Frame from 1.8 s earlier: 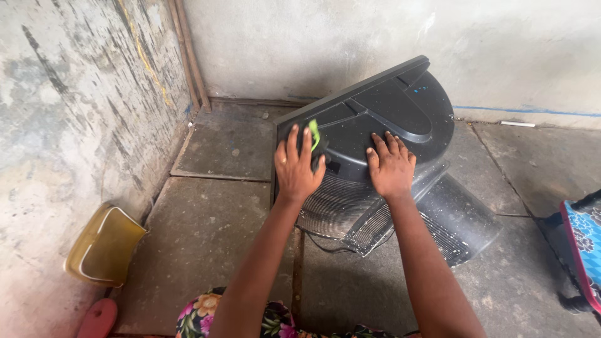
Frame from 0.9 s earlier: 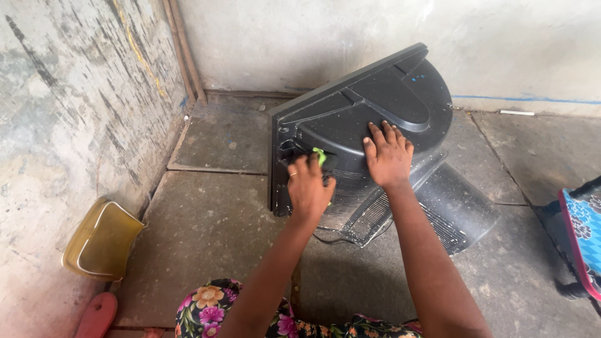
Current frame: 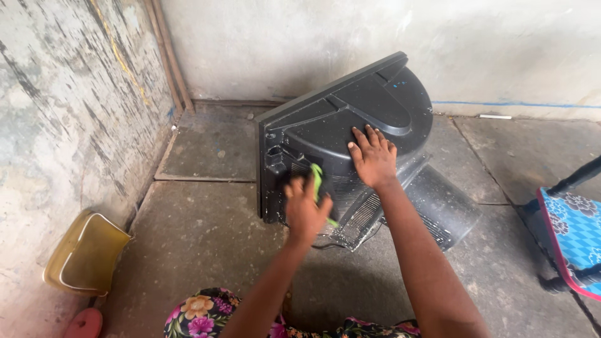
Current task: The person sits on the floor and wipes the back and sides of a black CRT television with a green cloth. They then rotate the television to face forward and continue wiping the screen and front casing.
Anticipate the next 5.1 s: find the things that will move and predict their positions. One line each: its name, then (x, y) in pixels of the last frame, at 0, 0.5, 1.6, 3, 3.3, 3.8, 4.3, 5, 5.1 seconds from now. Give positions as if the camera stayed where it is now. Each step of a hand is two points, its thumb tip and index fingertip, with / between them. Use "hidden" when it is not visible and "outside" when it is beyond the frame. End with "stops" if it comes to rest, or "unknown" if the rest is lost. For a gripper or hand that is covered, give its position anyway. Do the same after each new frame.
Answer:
black and green cloth: (316, 188) (285, 161) (284, 176) (281, 169) (281, 167) (283, 173) (279, 176) (284, 185) (281, 194)
left hand: (327, 200)/(312, 174) (302, 176)/(283, 153) (293, 195)/(284, 168) (288, 188)/(283, 159) (288, 187)/(283, 158) (284, 188)/(281, 163) (286, 192)/(271, 163) (288, 203)/(288, 183) (284, 209)/(283, 190)

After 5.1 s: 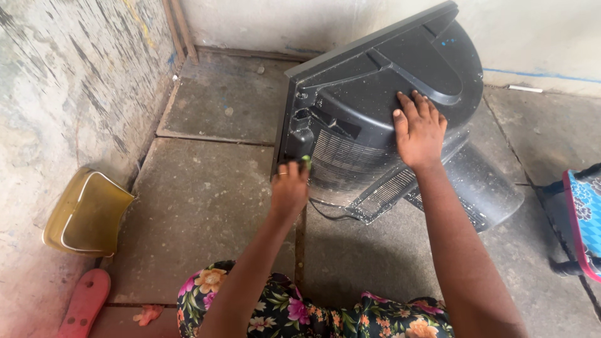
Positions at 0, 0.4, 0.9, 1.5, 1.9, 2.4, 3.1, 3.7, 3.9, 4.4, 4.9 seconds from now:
black and green cloth: (301, 165) (301, 173) (303, 168) (300, 171) (296, 174) (291, 188) (293, 150) (289, 159) (289, 169) (290, 170) (303, 176)
left hand: (303, 182)/(304, 161) (305, 193)/(305, 167) (306, 184)/(302, 159) (305, 189)/(303, 163) (301, 196)/(298, 170) (294, 205)/(294, 181) (300, 169)/(291, 136) (294, 174)/(287, 149) (292, 184)/(287, 159) (296, 186)/(287, 160) (301, 194)/(305, 171)

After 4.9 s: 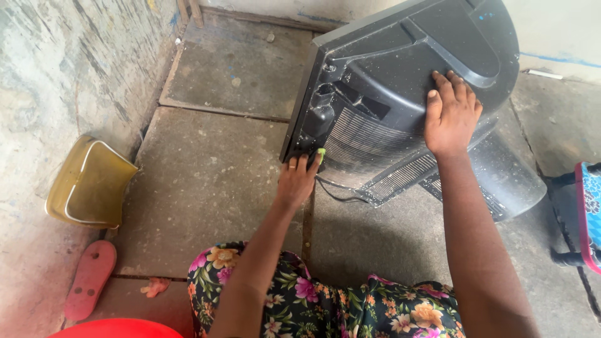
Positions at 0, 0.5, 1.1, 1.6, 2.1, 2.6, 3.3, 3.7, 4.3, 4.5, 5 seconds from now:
black and green cloth: (315, 157) (295, 167) (312, 156) (303, 170) (310, 182) (360, 187) (472, 99) (383, 63) (413, 69) (428, 76) (477, 100)
left hand: (311, 176)/(316, 152) (298, 186)/(291, 159) (314, 177)/(311, 151) (301, 187)/(302, 168) (310, 178)/(299, 165) (348, 172)/(344, 164) (354, 61)/(357, 17) (346, 54)/(348, 38) (342, 58)/(339, 50) (343, 57)/(340, 43) (345, 52)/(341, 48)
right hand: (433, 92)/(436, 74) (435, 92)/(438, 72) (435, 91)/(438, 71) (435, 90)/(438, 70) (424, 92)/(432, 71) (384, 182)/(388, 150) (468, 102)/(472, 78) (378, 65)/(388, 46) (412, 60)/(416, 42) (427, 72)/(429, 55) (473, 103)/(478, 89)

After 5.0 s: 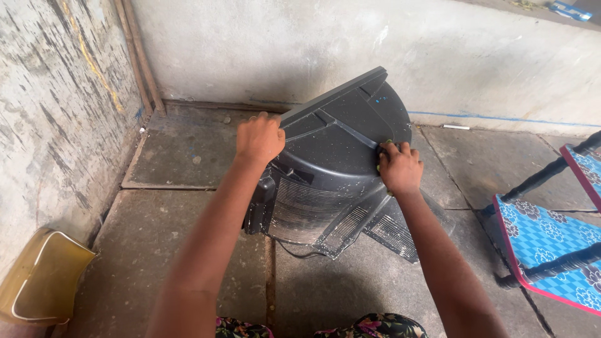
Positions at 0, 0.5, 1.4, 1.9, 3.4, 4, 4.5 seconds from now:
black and green cloth: (385, 153) (318, 146) (345, 95) (323, 112) (355, 140) (386, 156) (396, 151)
right hand: (382, 155)/(384, 145) (315, 142)/(316, 130) (339, 93)/(345, 88) (321, 113)/(322, 103) (352, 139)/(354, 136) (384, 152)/(384, 150) (395, 145)/(398, 142)

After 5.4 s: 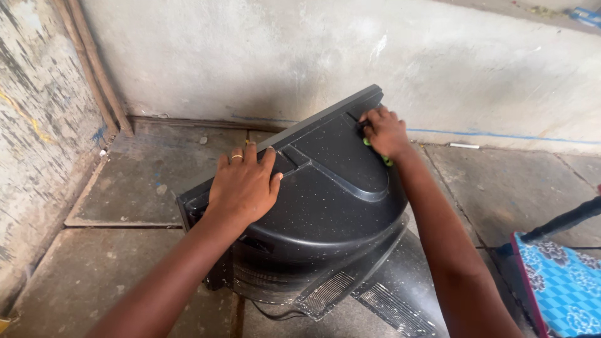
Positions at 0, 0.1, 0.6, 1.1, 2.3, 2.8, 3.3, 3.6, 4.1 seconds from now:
black and green cloth: (373, 140) (375, 134) (385, 128) (409, 181) (381, 238) (405, 213) (401, 223) (401, 237) (401, 232)
left hand: (277, 176)/(266, 151) (278, 175)/(267, 152) (275, 172)/(260, 160) (268, 167)/(257, 154) (259, 164)/(250, 150) (260, 166)/(250, 152) (259, 168)/(254, 148) (294, 192)/(299, 155) (318, 214)/(326, 180)
right hand: (366, 132)/(363, 122) (371, 126)/(369, 115) (380, 117)/(384, 108) (407, 163)/(410, 154) (374, 242)/(389, 224) (408, 194)/(415, 189) (399, 211)/(409, 205) (369, 255)/(385, 239) (381, 265)/(396, 230)

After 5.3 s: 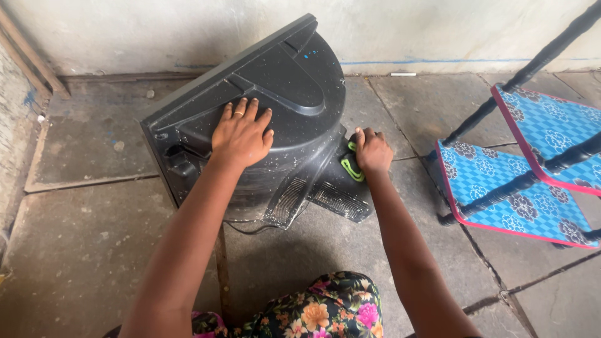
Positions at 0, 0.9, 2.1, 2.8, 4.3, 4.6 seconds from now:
black and green cloth: (353, 160) (335, 153) (389, 173) (341, 168) (366, 140) (268, 120)
left hand: (270, 132)/(267, 109) (271, 133)/(266, 111) (266, 134)/(263, 108) (267, 134)/(263, 109) (268, 134)/(263, 101) (251, 114)/(239, 76)
right hand: (359, 131)/(364, 135) (335, 158)/(339, 132) (390, 178)/(395, 161) (339, 182)/(335, 159) (368, 141)/(360, 130) (273, 123)/(281, 96)

